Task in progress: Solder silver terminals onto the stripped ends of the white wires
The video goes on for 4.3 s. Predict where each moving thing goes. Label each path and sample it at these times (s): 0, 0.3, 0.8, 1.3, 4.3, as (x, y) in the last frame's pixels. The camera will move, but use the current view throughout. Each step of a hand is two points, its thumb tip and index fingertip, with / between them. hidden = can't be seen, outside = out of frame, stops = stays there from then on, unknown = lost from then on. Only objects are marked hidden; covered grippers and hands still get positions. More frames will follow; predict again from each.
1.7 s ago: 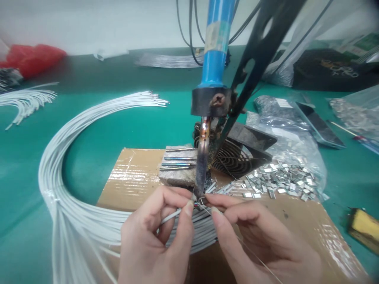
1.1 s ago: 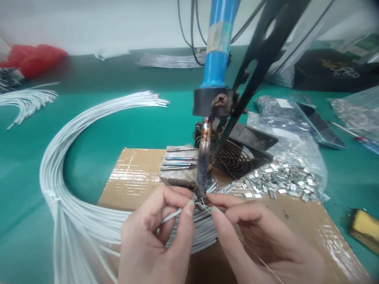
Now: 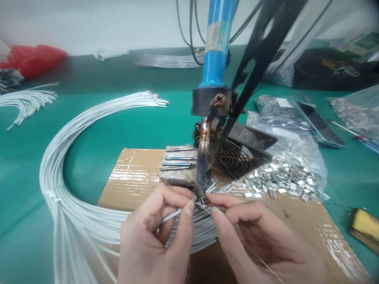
thin solder wire: (257, 257) (255, 257) (255, 256) (255, 256) outside
right hand: (213, 207)/(217, 232) (213, 208)/(216, 230) (212, 207)/(216, 228) (209, 207)/(214, 225) outside

